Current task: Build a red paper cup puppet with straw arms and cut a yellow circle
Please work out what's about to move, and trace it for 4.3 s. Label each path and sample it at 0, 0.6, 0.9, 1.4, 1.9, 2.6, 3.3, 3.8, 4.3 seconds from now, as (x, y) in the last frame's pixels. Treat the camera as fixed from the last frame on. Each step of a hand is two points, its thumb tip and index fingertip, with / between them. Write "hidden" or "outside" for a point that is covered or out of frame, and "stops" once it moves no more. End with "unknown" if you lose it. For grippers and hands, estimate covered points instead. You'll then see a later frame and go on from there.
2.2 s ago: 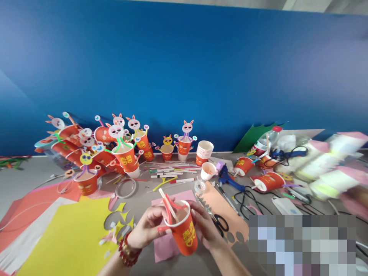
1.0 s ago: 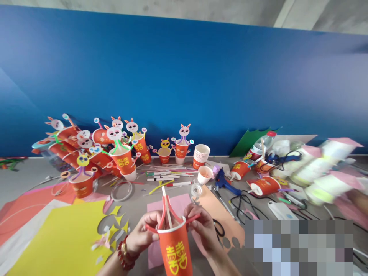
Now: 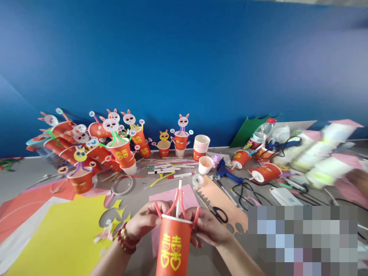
red paper cup with straw arms: (174, 245) (181, 242) (175, 234) (175, 230) (177, 228) (175, 222) stops
left hand: (160, 222)/(165, 222) (163, 218)/(168, 220) (161, 215)/(167, 219) (163, 215)/(171, 215) (163, 212)/(170, 213) (163, 206)/(168, 208) (164, 210)/(165, 211) (161, 205)/(167, 207) (163, 208)/(163, 211)
right hand: (197, 219)/(185, 227) (195, 211)/(186, 214) (190, 212)/(181, 214) (186, 209)/(182, 217) (185, 204)/(184, 213) (185, 198)/(184, 209) stops

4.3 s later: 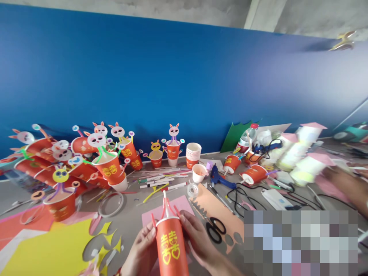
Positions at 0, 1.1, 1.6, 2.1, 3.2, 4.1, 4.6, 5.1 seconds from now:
red paper cup with straw arms: (171, 245) (172, 247) (166, 241) (165, 242) (160, 240) (158, 239) (158, 241) (159, 238)
red cup puppet with yellow face: (232, 163) (232, 163) (232, 163) (232, 163) (232, 163) (232, 163) (232, 163) (240, 160)
left hand: (158, 229)/(158, 232) (157, 230)/(160, 230) (161, 238)/(164, 210) (163, 254)/(163, 214) (156, 241)/(158, 215) (155, 237)/(157, 213) (154, 239)/(155, 210) (154, 236)/(157, 211)
right hand: (180, 215)/(180, 227) (182, 218)/(179, 229) (179, 227)/(174, 230) (178, 234)/(174, 217) (181, 230)/(184, 227) (235, 187)/(234, 186) (227, 179)/(223, 175) (229, 171)/(228, 166)

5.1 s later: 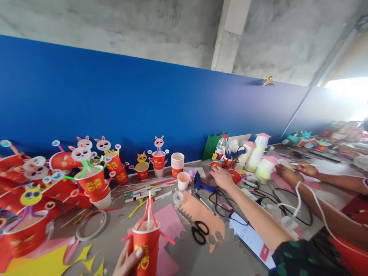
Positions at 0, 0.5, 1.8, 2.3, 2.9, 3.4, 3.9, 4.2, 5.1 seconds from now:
red paper cup with straw arms: (147, 247) (146, 250) (147, 249) (141, 243) stops
blue hot glue gun: (201, 183) (201, 183) (216, 167) (189, 202) (186, 216) (184, 216) (183, 215) stops
right hand: (209, 176)/(208, 172) (214, 177)/(211, 175) (216, 172)/(210, 172) (187, 210)/(185, 210) (183, 230)/(181, 216) (181, 229)/(180, 222) (181, 229)/(180, 226) (181, 228)/(181, 224) (179, 228)/(181, 228)

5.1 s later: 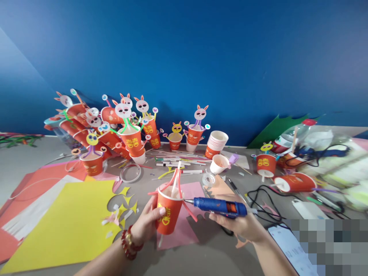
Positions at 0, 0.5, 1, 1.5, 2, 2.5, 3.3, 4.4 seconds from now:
red paper cup with straw arms: (168, 209) (168, 209) (168, 207) (165, 208) (166, 209) (167, 210) (166, 214) (171, 218)
blue hot glue gun: (221, 207) (220, 208) (221, 208) (225, 186) (248, 170) (245, 171) stops
left hand: (166, 208)/(172, 186) (165, 207)/(171, 186) (165, 208)/(169, 184) (161, 205)/(164, 186) (162, 204)/(164, 187) (163, 204)/(168, 191) (161, 209)/(171, 189) (166, 216)/(176, 195)
right hand: (211, 215)/(212, 215) (211, 216)/(212, 215) (212, 217)/(211, 215) (221, 191)/(222, 189) (253, 177)/(254, 172) (260, 174)/(262, 178) (183, 212)/(182, 200) (189, 215)/(190, 209)

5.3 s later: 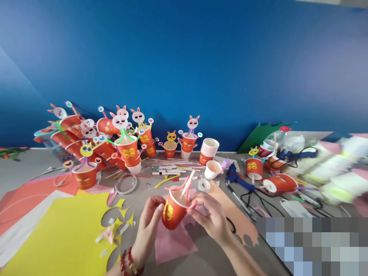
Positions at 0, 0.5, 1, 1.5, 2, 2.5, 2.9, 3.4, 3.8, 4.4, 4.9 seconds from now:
red paper cup with straw arms: (175, 209) (169, 215) (169, 214) (168, 214) (166, 212) (168, 208) (168, 207) (170, 209) (171, 211) (171, 213) (172, 215)
left hand: (162, 206)/(165, 204) (172, 221)/(174, 216) (169, 220)/(173, 215) (171, 217)/(166, 196) (169, 214)/(164, 200) (168, 216)/(174, 217) (170, 216)/(177, 212) (174, 220)/(177, 212) (176, 222)/(176, 213) stops
right hand: (190, 209)/(192, 211) (184, 220)/(186, 221) (182, 223)/(183, 224) (184, 225)/(179, 223) (183, 225)/(177, 221) (183, 225)/(176, 218) (186, 221)/(179, 212) (186, 220)/(179, 212) (186, 223)/(180, 210) (184, 227)/(178, 208) (184, 231)/(181, 208)

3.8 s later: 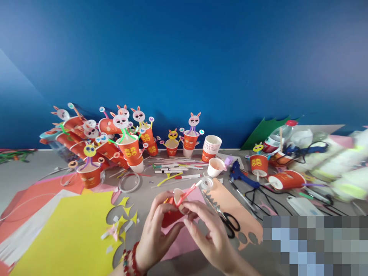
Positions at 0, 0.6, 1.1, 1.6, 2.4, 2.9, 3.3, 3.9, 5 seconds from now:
red paper cup with straw arms: (173, 209) (174, 211) (174, 213) (178, 221) (176, 220) (176, 219) (171, 222) (171, 225) (168, 221)
left hand: (179, 220)/(178, 210) (177, 218)/(177, 209) (177, 220)/(176, 210) (182, 228)/(181, 217) (182, 229)/(179, 210) (170, 220)/(165, 198) (162, 216)/(162, 195) (162, 219)/(163, 197) (163, 220)/(157, 193)
right hand: (189, 220)/(182, 207) (186, 225)/(180, 206) (187, 228)/(183, 206) (189, 230)/(188, 198) (191, 227)/(181, 208) (214, 206)/(209, 203) (192, 224)/(188, 216) (197, 230)/(193, 229) (258, 177)/(256, 176)

